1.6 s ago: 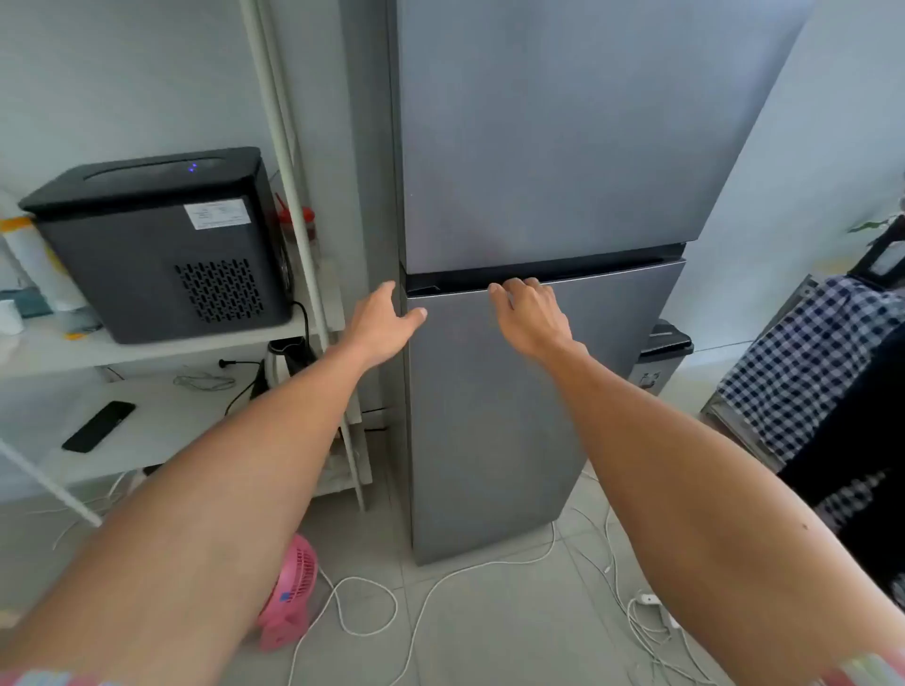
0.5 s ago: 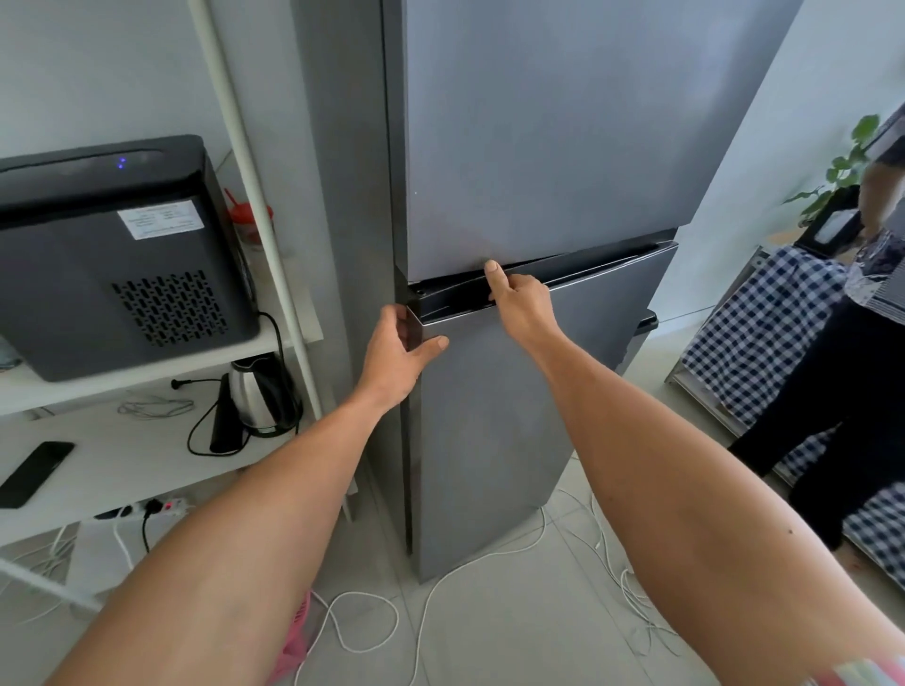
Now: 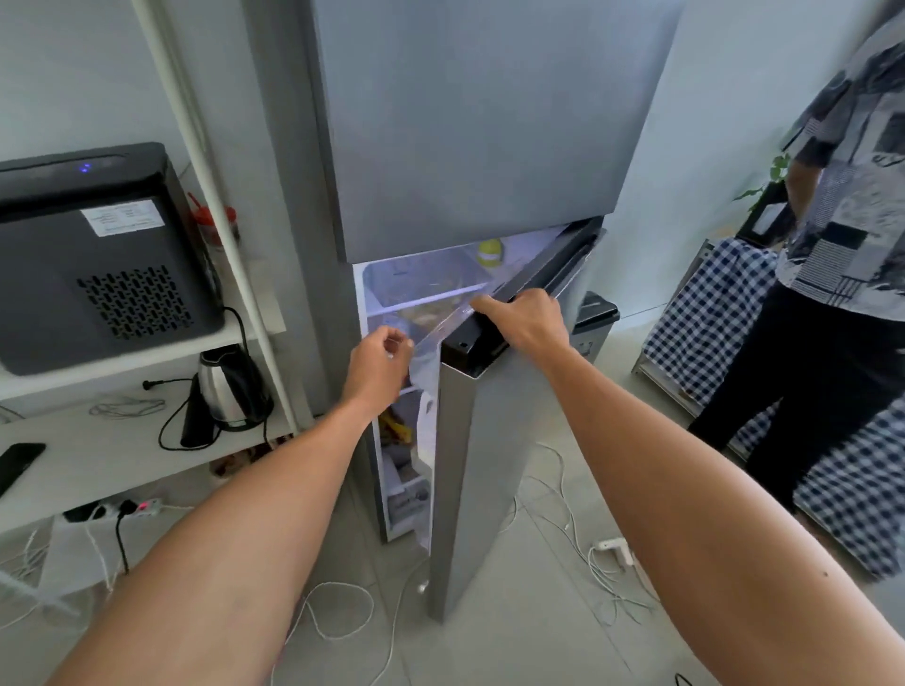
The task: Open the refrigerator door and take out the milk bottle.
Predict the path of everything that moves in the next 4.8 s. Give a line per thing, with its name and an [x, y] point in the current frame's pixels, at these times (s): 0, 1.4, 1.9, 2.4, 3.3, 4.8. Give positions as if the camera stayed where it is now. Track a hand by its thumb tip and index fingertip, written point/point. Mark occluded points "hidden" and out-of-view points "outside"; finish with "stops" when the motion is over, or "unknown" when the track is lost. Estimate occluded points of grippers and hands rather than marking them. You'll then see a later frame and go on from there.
grey lower refrigerator door: [502, 417] [639, 402] [635, 391] [637, 389] [633, 432] [479, 386]
white plastic milk bottle: hidden [678, 477] [678, 477] [657, 471] [605, 461] [333, 365]
blue bottle cap: hidden [695, 431] [695, 431] [625, 437] [600, 387] [316, 293]
left hand: [409, 340]/[410, 343] [702, 430]/[697, 413] [676, 447]/[679, 483] [627, 425]/[636, 450] [575, 390]/[585, 429] [296, 309]/[304, 343]
right hand: [476, 296]/[504, 328] [831, 350]/[830, 362] [827, 347]/[833, 351] [831, 347]/[832, 353] [793, 367]/[801, 366] [433, 302]/[426, 290]

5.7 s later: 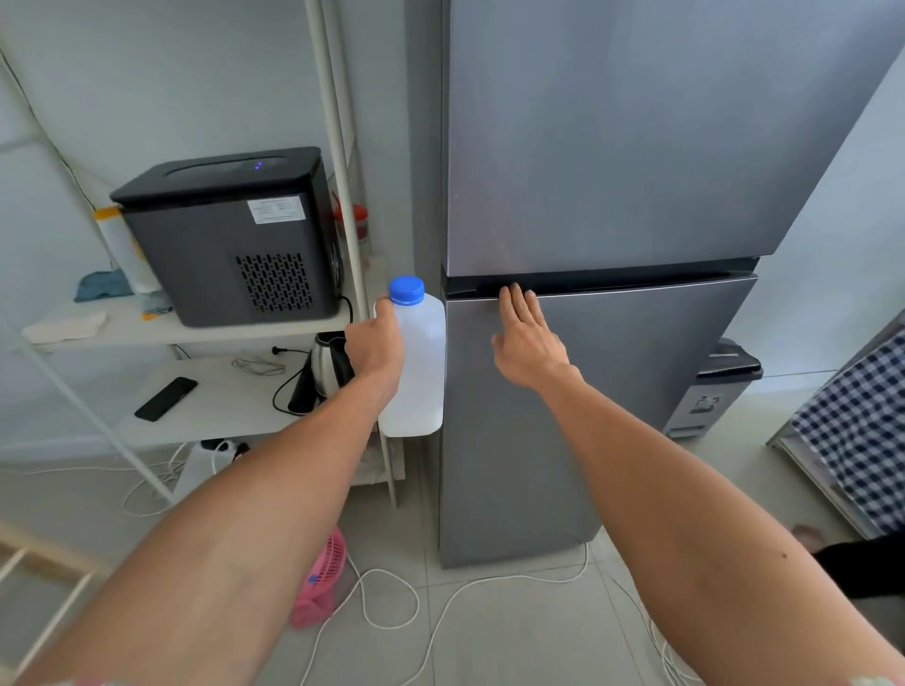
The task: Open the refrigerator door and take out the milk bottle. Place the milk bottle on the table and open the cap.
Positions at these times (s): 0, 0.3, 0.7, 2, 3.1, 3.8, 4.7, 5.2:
grey lower refrigerator door: [566, 417] [586, 438] [586, 438] [586, 438] hidden hidden hidden hidden
white plastic milk bottle: [412, 361] [421, 362] [461, 379] hidden hidden hidden hidden hidden
blue bottle cap: [406, 289] [416, 286] [457, 296] hidden hidden hidden hidden hidden
left hand: [386, 304]/[386, 332] [398, 299]/[390, 333] [437, 309]/[425, 349] unknown
right hand: [506, 333]/[512, 287] [491, 373]/[492, 376] [494, 400]/[465, 411] unknown

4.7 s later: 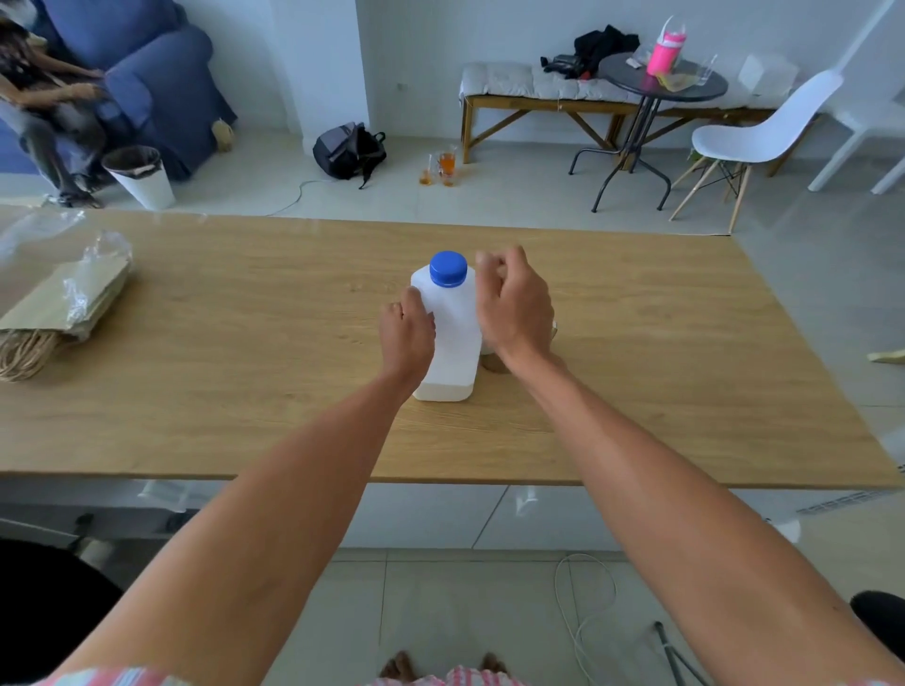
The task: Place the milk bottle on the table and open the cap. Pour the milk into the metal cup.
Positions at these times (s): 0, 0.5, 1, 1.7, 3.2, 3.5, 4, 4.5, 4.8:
white plastic milk bottle: [448, 332] [450, 332] [450, 331] [450, 334] [451, 331] [449, 331] [448, 334] [432, 360] [435, 363]
blue bottle cap: [448, 267] [441, 262] [443, 268] [446, 263] [507, 398] stops
metal cup with handle: [498, 356] [498, 356] [498, 356] [498, 356] [498, 356] [511, 336] [510, 343] stops
left hand: [415, 301]/[409, 323] [410, 309]/[412, 322] [413, 305]/[414, 322] [411, 305]/[416, 326] [411, 306]/[416, 322] [409, 300]/[415, 321] [429, 262]/[423, 289] [453, 284]/[440, 311] [462, 290]/[451, 318]
right hand: [488, 255]/[491, 274] [428, 256]/[458, 270] [435, 261]/[451, 272] [435, 276]/[431, 264] [557, 332]/[563, 320] [547, 330]/[540, 338] [534, 353]/[526, 355] stops

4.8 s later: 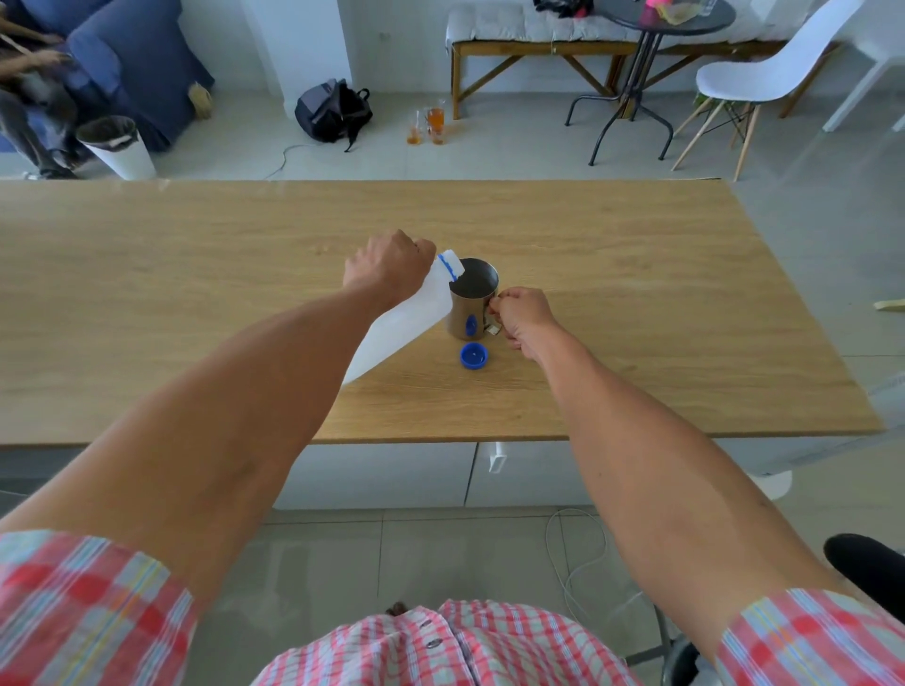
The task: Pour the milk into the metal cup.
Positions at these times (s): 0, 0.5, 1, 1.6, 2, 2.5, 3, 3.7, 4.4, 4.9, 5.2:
white plastic milk bottle: [387, 320] [392, 315] [390, 312] [384, 307] [385, 304] stops
left hand: [412, 242]/[402, 272] [420, 245]/[410, 275] [422, 247]/[412, 273] [425, 246]/[414, 268] stops

